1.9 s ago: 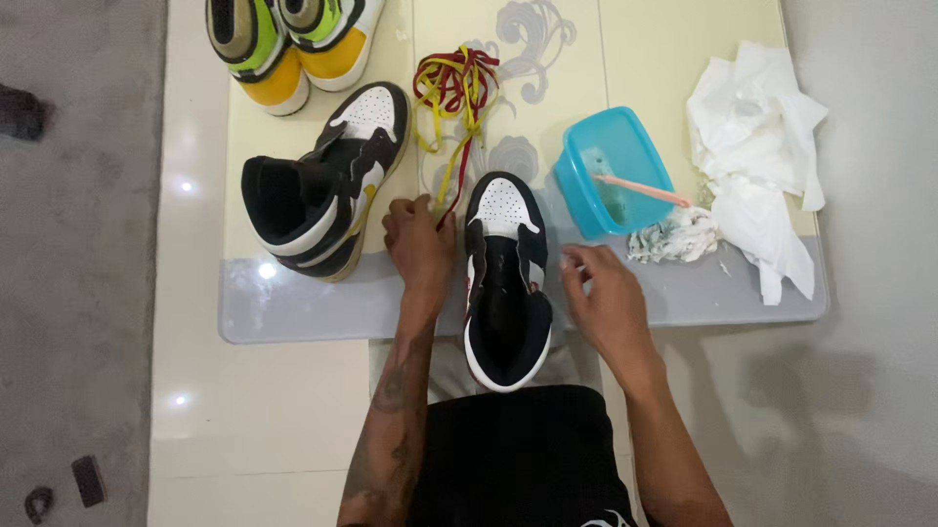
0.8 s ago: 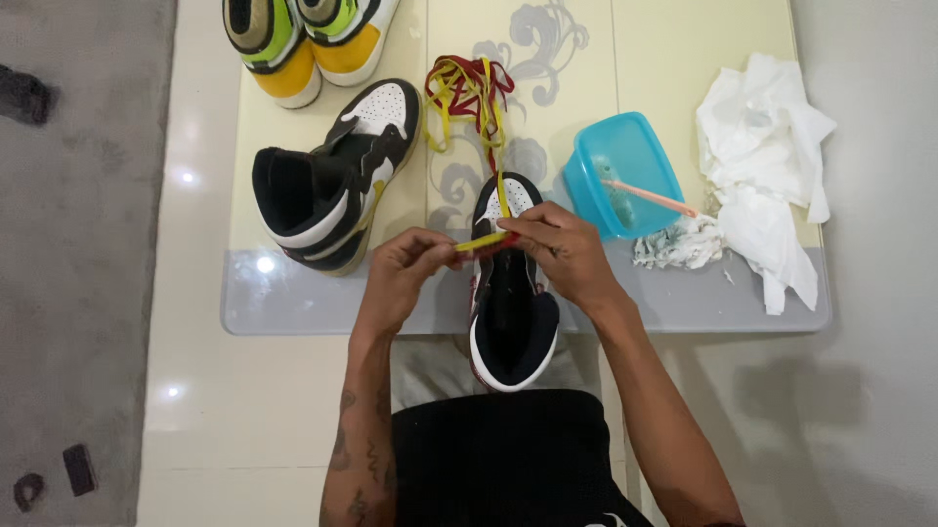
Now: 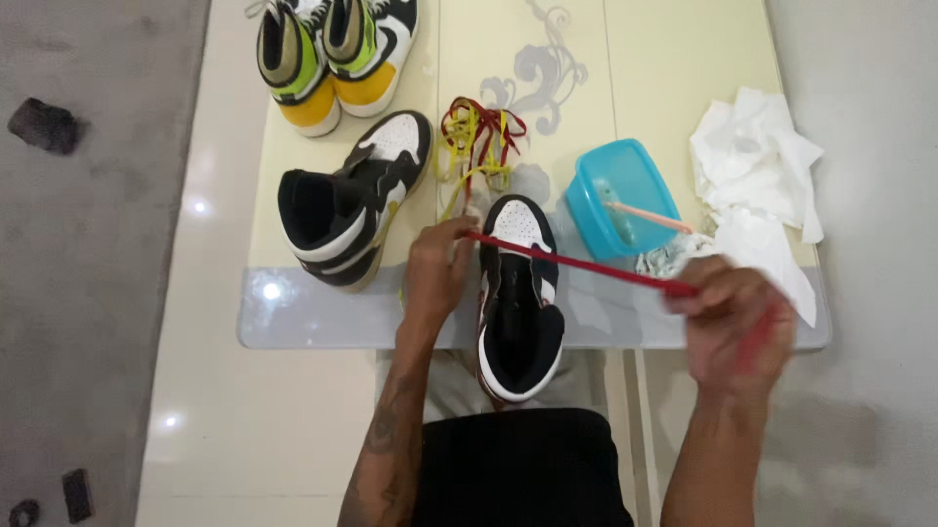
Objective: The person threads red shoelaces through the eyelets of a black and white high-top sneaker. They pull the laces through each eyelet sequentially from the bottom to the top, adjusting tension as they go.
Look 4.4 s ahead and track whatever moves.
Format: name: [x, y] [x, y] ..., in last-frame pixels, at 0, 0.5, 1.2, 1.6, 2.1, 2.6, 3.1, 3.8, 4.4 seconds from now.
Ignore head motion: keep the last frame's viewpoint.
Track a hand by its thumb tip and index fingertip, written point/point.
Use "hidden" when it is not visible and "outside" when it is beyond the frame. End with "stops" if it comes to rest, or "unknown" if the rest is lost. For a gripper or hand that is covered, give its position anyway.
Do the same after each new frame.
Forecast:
red shoelace: [564, 262] [548, 262] [534, 251] [559, 262] [561, 249] [534, 267] [609, 255] [549, 258] [495, 235]
yellow shoelace: [472, 154] [472, 154] [472, 154] [472, 154] [456, 210] [456, 210] [453, 197] [437, 189] [457, 203]
left hand: [464, 241]/[474, 222] [536, 263]/[548, 249] [510, 240]/[516, 229] [484, 239]/[485, 228] [514, 248]/[523, 242] [511, 247]/[520, 240] [468, 218]/[468, 210] [438, 208]/[426, 198] [493, 212]/[480, 208]
right hand: [774, 291]/[708, 305] [527, 287]/[535, 287] [529, 264]/[530, 241] [579, 254]/[569, 257] [535, 264]/[547, 233] [515, 285]/[517, 283] [638, 265]/[635, 263] [554, 249]/[559, 271] [485, 257]/[498, 244]

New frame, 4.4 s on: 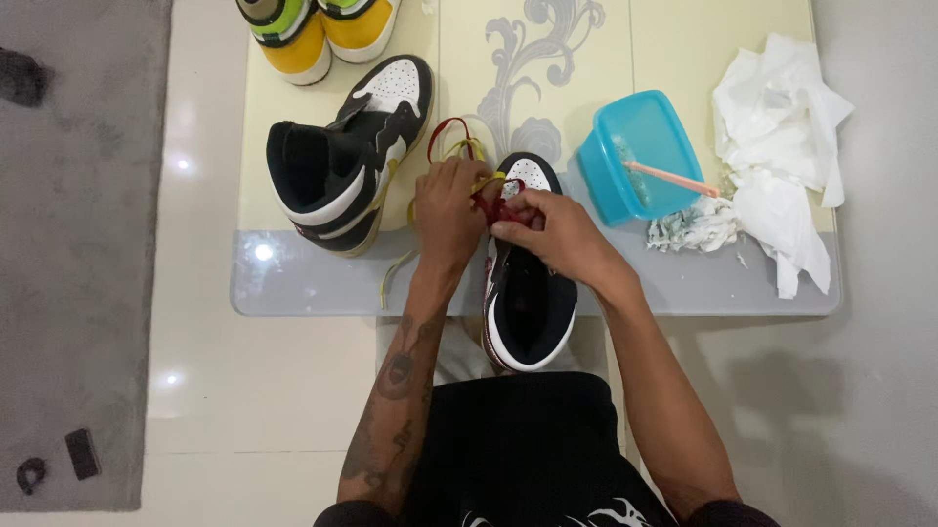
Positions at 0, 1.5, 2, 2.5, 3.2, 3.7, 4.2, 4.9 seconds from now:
red shoelace: [501, 203] [531, 220] [526, 219] [521, 231] [538, 199] [536, 210] [535, 213] [535, 197]
yellow shoelace: [472, 170] [469, 190] [465, 163] [466, 167] [468, 165] [464, 178] [462, 182] [493, 121]
left hand: [500, 179]/[487, 173] [451, 186]/[453, 187] [445, 168]/[450, 167] [448, 179]/[454, 175] [455, 179]/[452, 174] [454, 197]/[454, 192] [454, 192]/[454, 186] [448, 181]/[469, 163]
right hand: [493, 227]/[506, 214] [560, 205]/[556, 213] [563, 212]/[551, 219] [553, 225]/[544, 226] [565, 186]/[558, 192] [563, 195]/[553, 207] [564, 197]/[556, 205] [557, 188]/[558, 170]

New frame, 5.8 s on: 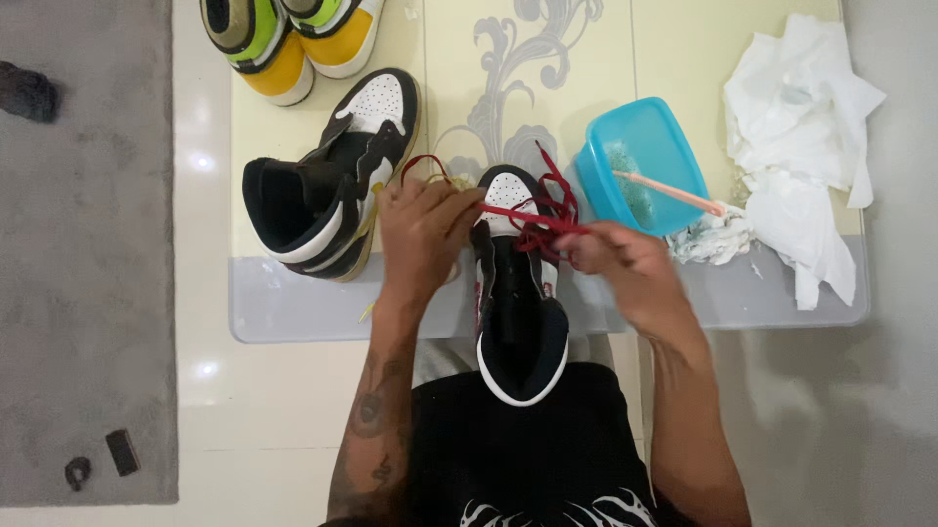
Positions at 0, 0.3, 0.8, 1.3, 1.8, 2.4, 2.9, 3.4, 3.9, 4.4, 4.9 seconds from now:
red shoelace: [542, 217] [549, 227] [562, 219] [543, 214] [557, 224] [552, 230] [551, 220] [562, 203] [563, 224] [563, 234] [564, 237]
yellow shoelace: [440, 181] [449, 184] [446, 184] [427, 190] [444, 186] [432, 228] stops
left hand: [479, 196]/[485, 191] [476, 208]/[485, 202] [479, 209]/[485, 204] [506, 220]/[513, 204] [465, 221]/[478, 204] [476, 213]/[487, 202] [498, 223]/[532, 186] [515, 218]/[532, 195] [508, 260]/[521, 239] [532, 257]/[539, 248] [521, 247]/[531, 239]
right hand: [579, 237]/[563, 234] [574, 276]/[575, 234] [620, 217]/[600, 225] [563, 228]/[551, 227] [646, 232]/[633, 230] [646, 280]/[667, 261] [569, 233]/[559, 226] [537, 237]/[524, 224] [535, 271]/[530, 266] [538, 256]/[540, 243] [539, 278]/[543, 257]

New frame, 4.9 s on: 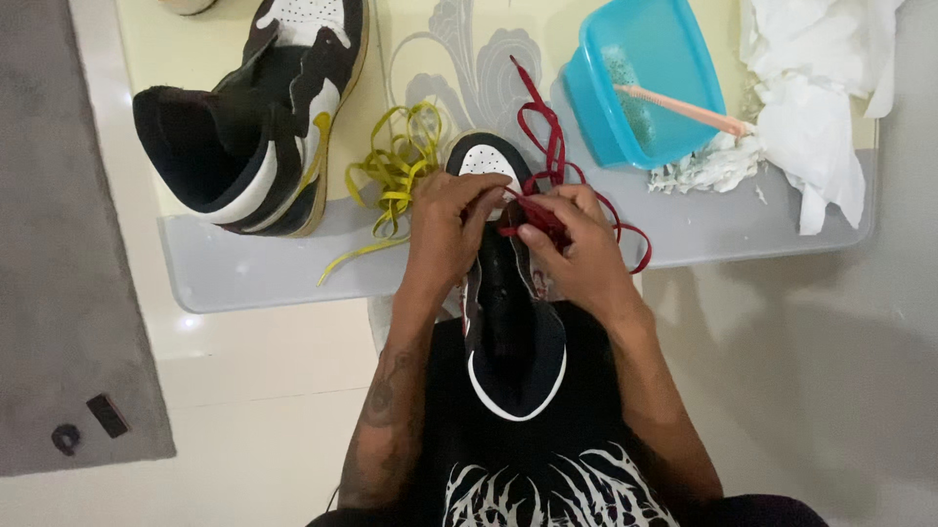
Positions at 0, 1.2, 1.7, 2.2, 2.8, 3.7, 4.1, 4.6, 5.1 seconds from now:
red shoelace: [551, 173] [553, 154] [550, 148] [553, 153] [547, 148] [549, 150] [550, 160] stops
left hand: [500, 187]/[513, 177] [509, 195]/[516, 179] [503, 221]/[507, 191] [506, 222]/[506, 203] [512, 215]/[507, 202] [502, 224]/[495, 217] [498, 209]/[490, 210] [486, 208]/[482, 212] [482, 217]/[477, 218]
right hand: [523, 224]/[527, 198] [533, 203]/[526, 198] [548, 195]/[537, 188] [540, 213]/[532, 207] [540, 203]/[517, 192] [521, 206]/[519, 202] [504, 244]/[518, 193] stops

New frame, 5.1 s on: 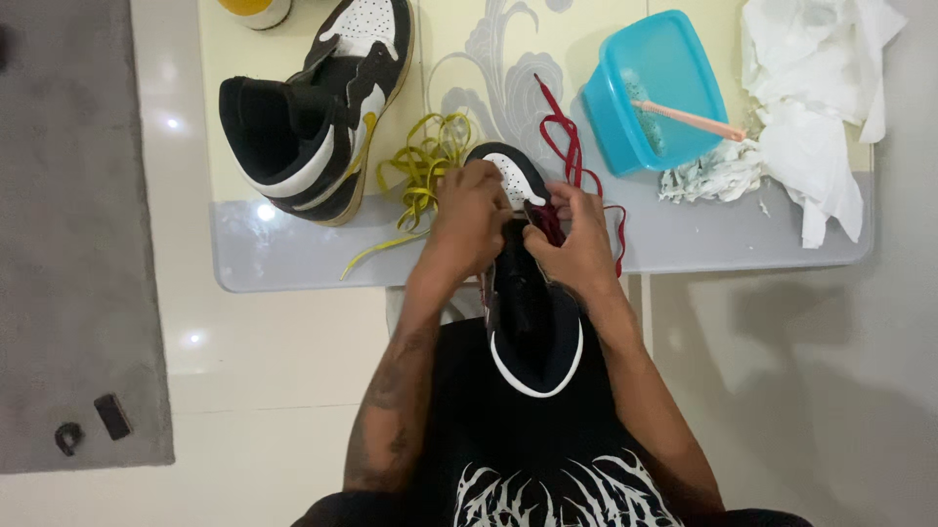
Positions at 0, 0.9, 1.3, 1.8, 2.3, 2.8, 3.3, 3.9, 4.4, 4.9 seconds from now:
black and white high-top sneaker with red details: [525, 269] [528, 286] [526, 286] [526, 287] [535, 289] [525, 288] [520, 286] [521, 288] [521, 287] [524, 298]
red shoelace: [570, 164] [569, 168] [566, 166] [563, 169] [532, 106] [571, 180] [574, 179] [578, 180] [577, 186] [576, 203]
left hand: [507, 212]/[503, 212] [515, 217]/[514, 222] [535, 237]/[509, 194] [501, 239]/[482, 221] [515, 243]/[489, 222] [479, 229]/[485, 223] [483, 211]/[491, 207] [481, 225]/[497, 212] [477, 227]/[491, 210] [480, 248]/[490, 232]
right hand: [529, 232]/[550, 185] [526, 227]/[523, 231] [529, 214]/[519, 204] [528, 200]/[514, 188] [499, 149]/[476, 139] [500, 221]/[495, 220] [502, 226]/[504, 230] [503, 229]/[511, 236] [507, 223]/[508, 231] [500, 249]/[501, 249]

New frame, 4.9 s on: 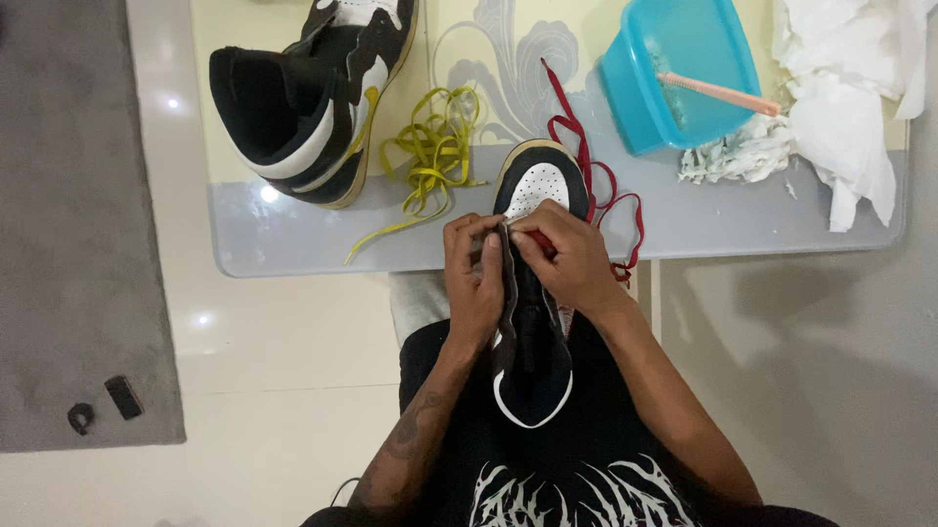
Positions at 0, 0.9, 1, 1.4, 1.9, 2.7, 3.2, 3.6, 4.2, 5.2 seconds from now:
left hand: [488, 231]/[498, 214] [497, 237]/[501, 229] [480, 235]/[488, 231] [491, 230]/[485, 230] [471, 213]/[484, 221] [507, 227]/[504, 208] [457, 201]/[446, 176] [521, 230]/[458, 188] [526, 229]/[466, 187] [504, 203]/[488, 213]
right hand: [509, 232]/[510, 232] [520, 238]/[520, 219] [518, 238]/[518, 221] [516, 239]/[512, 219] [565, 250]/[556, 224] [537, 268]/[560, 194] [529, 256]/[555, 189] [559, 240]/[559, 202] [594, 216]/[592, 199] [537, 240]/[559, 197]

